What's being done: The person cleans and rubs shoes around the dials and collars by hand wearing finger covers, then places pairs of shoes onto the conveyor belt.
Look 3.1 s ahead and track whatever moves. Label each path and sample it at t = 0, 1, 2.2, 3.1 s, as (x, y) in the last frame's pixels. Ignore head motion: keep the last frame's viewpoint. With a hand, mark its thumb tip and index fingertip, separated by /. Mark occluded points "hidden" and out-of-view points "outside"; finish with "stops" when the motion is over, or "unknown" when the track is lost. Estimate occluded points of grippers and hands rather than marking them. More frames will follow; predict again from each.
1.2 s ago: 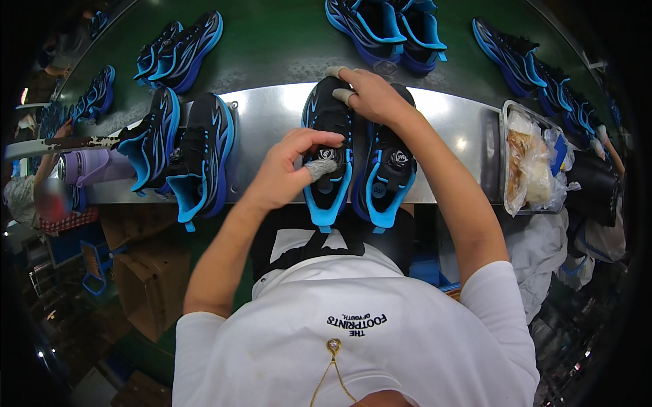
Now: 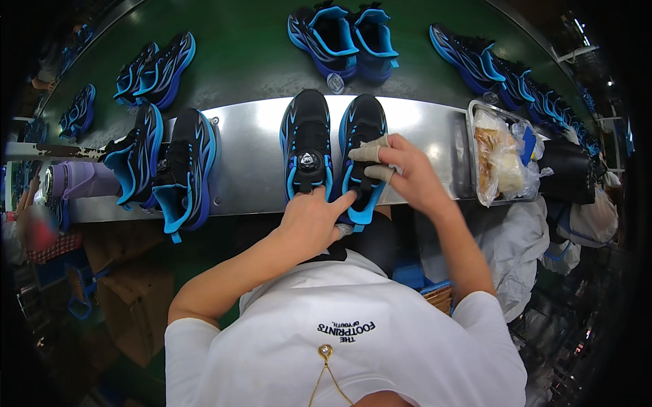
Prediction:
black and blue sneaker: (307, 148) (195, 53) stops
black and blue sneaker: (364, 155) (237, 48) stops
black and blue sneaker: (324, 42) (316, 36) (310, 151) (304, 147)
black and blue sneaker: (374, 43) (365, 45) (359, 169) (344, 177)
left hand: (338, 232)/(354, 196) (335, 77)/(329, 63) (291, 157)/(321, 135) (324, 153)/(328, 140)
right hand: (375, 173)/(360, 151) (372, 75)/(371, 65) (360, 162)/(356, 136) (363, 190)/(352, 167)

